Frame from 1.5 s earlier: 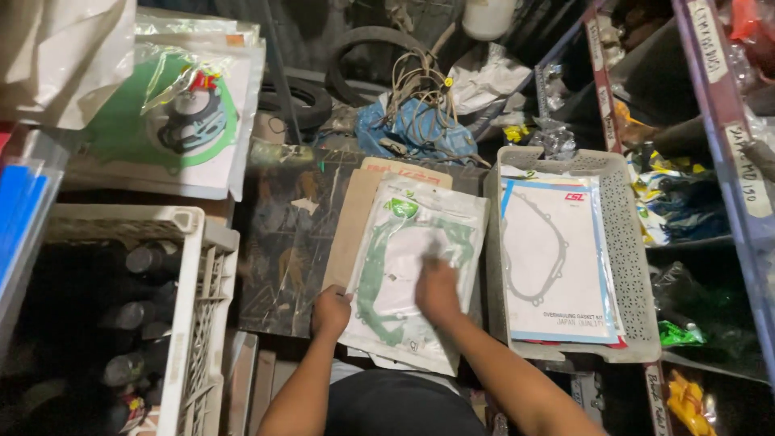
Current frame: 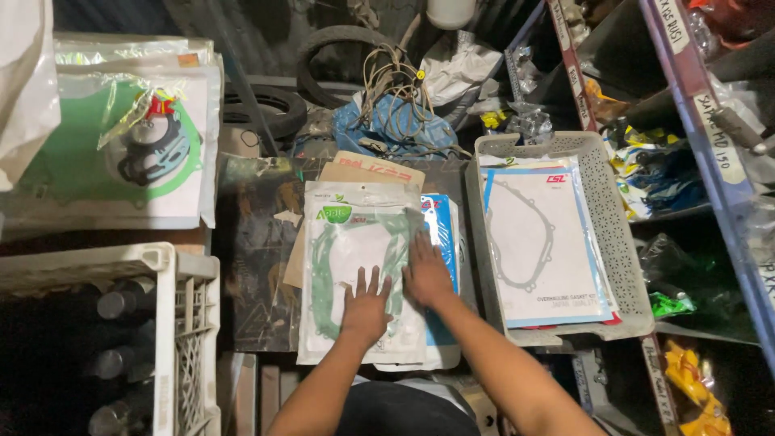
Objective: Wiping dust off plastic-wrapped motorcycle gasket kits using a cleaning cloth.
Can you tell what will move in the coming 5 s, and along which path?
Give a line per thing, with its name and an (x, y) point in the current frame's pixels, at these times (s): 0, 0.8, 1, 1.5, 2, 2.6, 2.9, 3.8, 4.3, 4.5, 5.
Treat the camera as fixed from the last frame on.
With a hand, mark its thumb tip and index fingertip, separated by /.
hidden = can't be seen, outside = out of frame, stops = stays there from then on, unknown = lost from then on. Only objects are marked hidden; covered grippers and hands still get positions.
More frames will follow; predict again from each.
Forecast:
green gasket kit in clear and white plastic wrap: (361, 269) (359, 267) (363, 262) (364, 262) (370, 266) (385, 259) (399, 244) (384, 238) stops
small grey cleaning cloth: (415, 228) (410, 207) (412, 198) (410, 265) (413, 282) (453, 287) (450, 284) (440, 285) (414, 296) (428, 293) (454, 285)
left hand: (389, 317)/(387, 278) (385, 310)/(388, 259) (386, 309)/(388, 257) (389, 309)/(392, 255) (380, 298)/(343, 270) (354, 299)/(342, 297) (369, 289)/(351, 279) (353, 320)/(351, 318) (361, 319)/(355, 313) stops
right hand: (403, 268)/(412, 242) (393, 237)/(405, 216) (393, 231)/(405, 206) (399, 309)/(406, 276) (413, 339)/(411, 301) (451, 337)/(453, 305) (441, 328)/(449, 297) (427, 326)/(433, 299) (418, 330)/(413, 312) (413, 335)/(421, 315) (438, 322)/(443, 308)

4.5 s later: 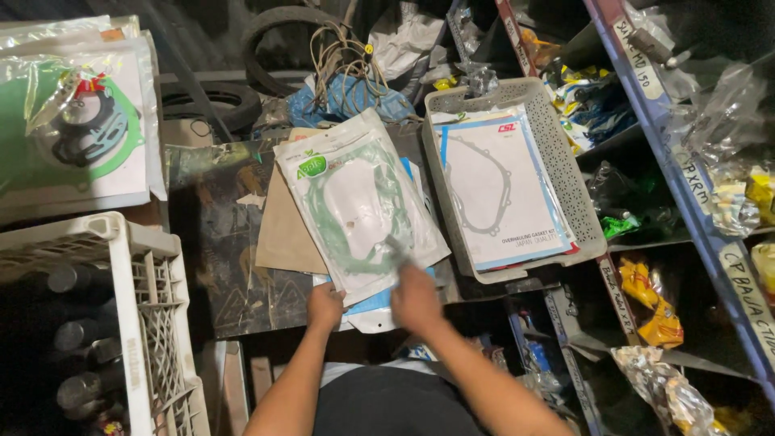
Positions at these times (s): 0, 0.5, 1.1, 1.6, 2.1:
small grey cleaning cloth: (398, 252) (424, 242) (426, 242) (416, 244) (427, 237)
right hand: (389, 292)/(395, 274) (412, 278)/(416, 265) (406, 282)/(414, 256) (406, 266)/(405, 253) (410, 266)/(409, 252)

